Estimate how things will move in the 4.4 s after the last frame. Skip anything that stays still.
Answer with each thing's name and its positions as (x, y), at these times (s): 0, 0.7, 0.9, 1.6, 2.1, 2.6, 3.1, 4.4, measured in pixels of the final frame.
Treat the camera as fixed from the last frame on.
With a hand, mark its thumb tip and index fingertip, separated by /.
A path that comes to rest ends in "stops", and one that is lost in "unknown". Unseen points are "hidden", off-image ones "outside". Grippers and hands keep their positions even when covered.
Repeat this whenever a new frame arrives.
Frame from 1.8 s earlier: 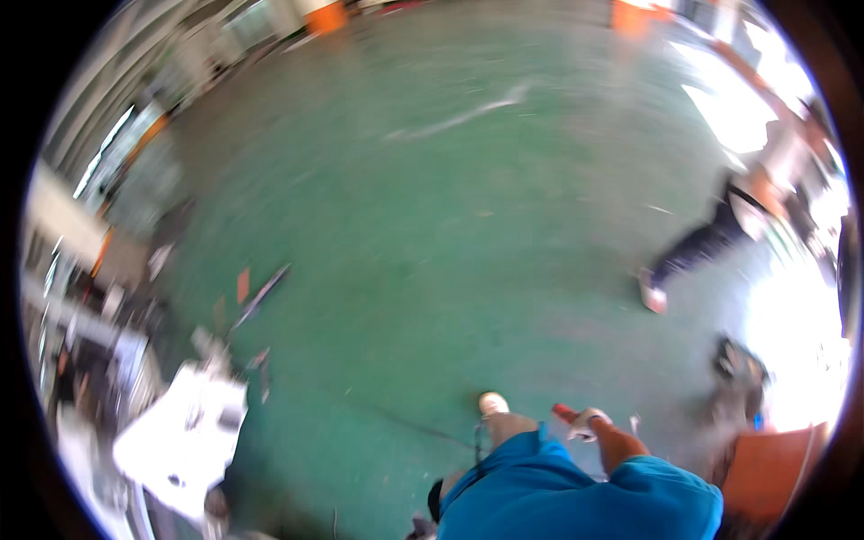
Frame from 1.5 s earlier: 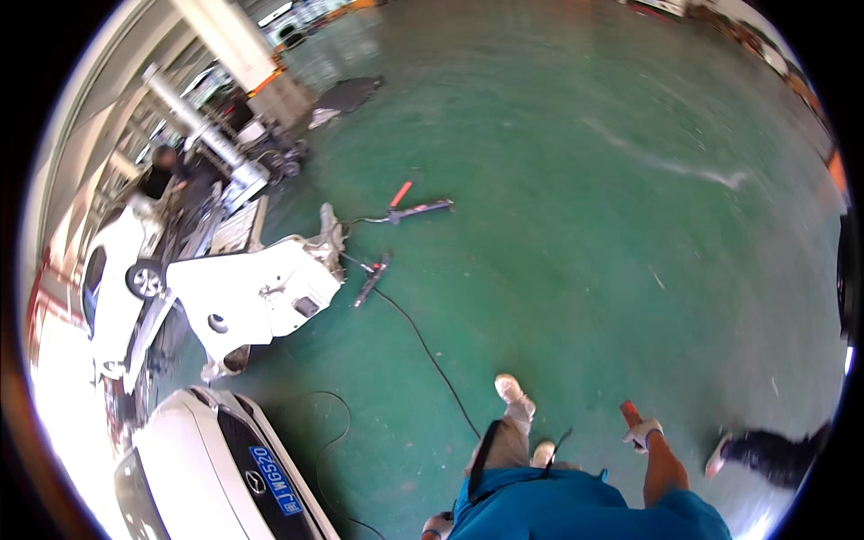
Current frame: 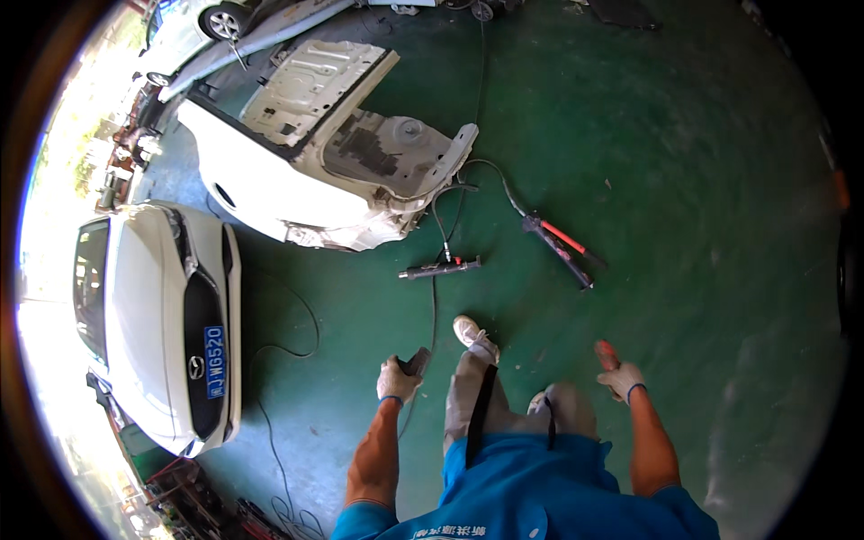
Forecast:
red metal extension tube: (607, 358) (484, 243) (481, 241) (432, 277) (395, 305) (398, 294) (407, 284) (374, 278)
black square base plate: (416, 363) (419, 323) stops
black hydraulic ram with hose: (440, 269) (440, 269) (440, 269) (440, 269) (432, 272) (447, 276) (449, 273) (422, 260)
left hand: (419, 381)/(397, 360) (418, 317)/(406, 301) (416, 320)/(404, 304) (442, 288)/(427, 280) (387, 300)/(385, 300) (383, 293)/(384, 292) (404, 283)/(403, 278) (417, 257)/(403, 249)
right hand: (601, 377)/(610, 381) (496, 244)/(494, 238) (493, 240)/(491, 233) (430, 280)/(436, 276) (429, 278)/(426, 269) (439, 286)/(430, 277) (442, 284)/(431, 276) (454, 259)/(453, 258)

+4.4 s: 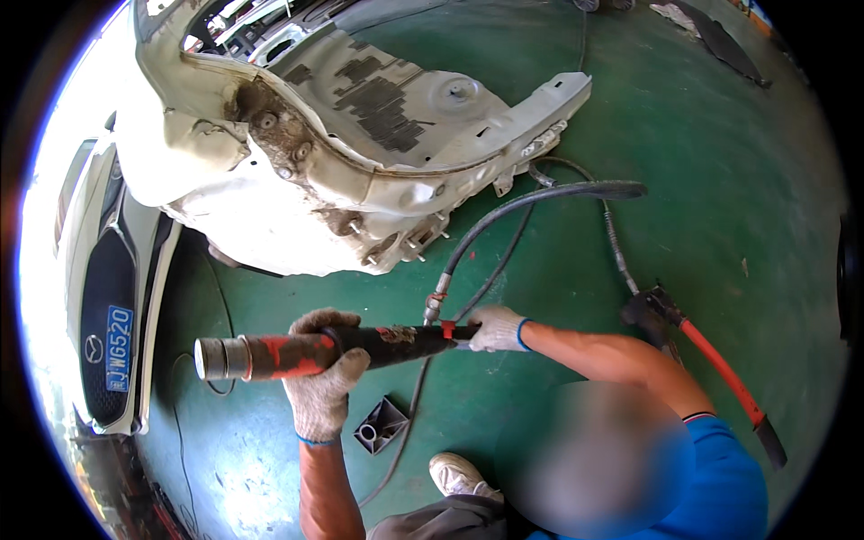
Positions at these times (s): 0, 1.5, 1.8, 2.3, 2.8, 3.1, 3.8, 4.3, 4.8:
red metal extension tube: (270, 356) (258, 372) (269, 386) (271, 351) (289, 330) (286, 330) (258, 365) (273, 366) (293, 367)
black hydraulic ram with hose: (398, 343) (363, 341) (361, 331) (359, 319) (382, 317) (382, 323) (378, 325) (386, 306) (399, 297)
left hand: (361, 358)/(337, 317) (333, 360)/(312, 326) (336, 388)/(314, 345) (340, 360)/(317, 299) (378, 331)/(342, 295) (380, 330)/(353, 297) (372, 332)/(340, 296) (385, 313)/(349, 280) (398, 313)/(355, 284)
right hand: (474, 347)/(474, 342) (443, 338)/(437, 320) (411, 285)/(411, 281) (443, 309)/(454, 295) (444, 336)/(448, 357) (424, 315)/(417, 333) (423, 303)/(418, 310) (426, 280)/(417, 276) (425, 259)/(430, 266)

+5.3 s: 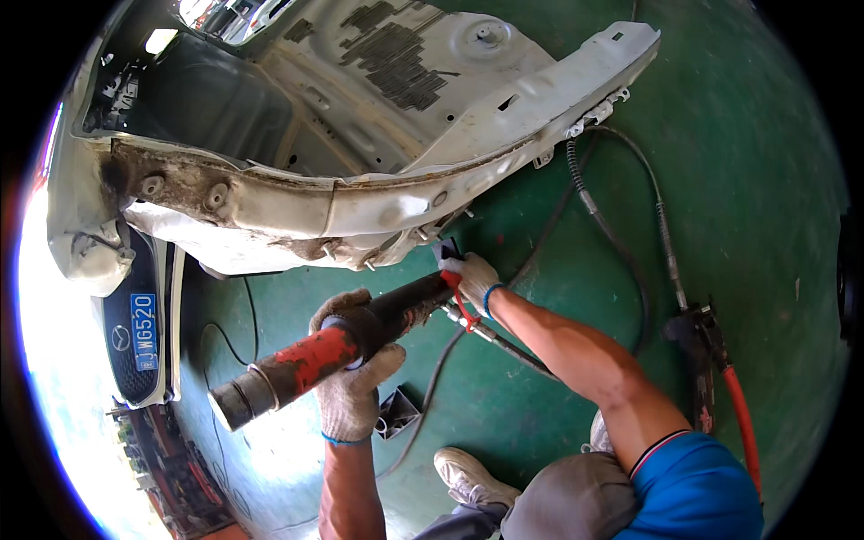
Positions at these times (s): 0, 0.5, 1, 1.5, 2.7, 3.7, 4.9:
red metal extension tube: (293, 371) (282, 364) (284, 367) (275, 337) (259, 352) (383, 254) (398, 237)
black hydraulic ram with hose: (402, 306) (395, 294) (383, 296) (369, 293) (378, 318) (461, 319) (469, 325)
left hand: (396, 357)/(357, 296) (391, 342)/(351, 280) (377, 342)/(336, 284) (353, 325)/(313, 292) (343, 354)/(309, 314) (452, 346)/(429, 296) (390, 380)/(399, 351)
right hand: (441, 265)/(445, 267) (440, 250)/(434, 261) (424, 252)/(427, 268) (423, 257)/(418, 266) (451, 276)/(451, 283) (516, 348)/(508, 349) (477, 364)/(473, 316)

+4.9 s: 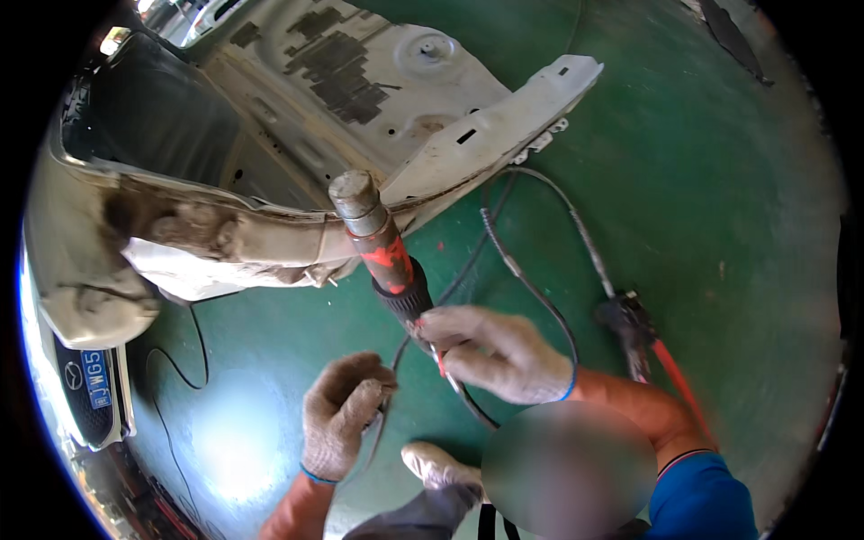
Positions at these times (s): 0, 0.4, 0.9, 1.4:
left hand: (371, 384)/(370, 357) outside/(512, 526) outside outside
right hand: (446, 360)/(435, 320) (483, 519)/(495, 511) (762, 439)/(747, 448) unknown

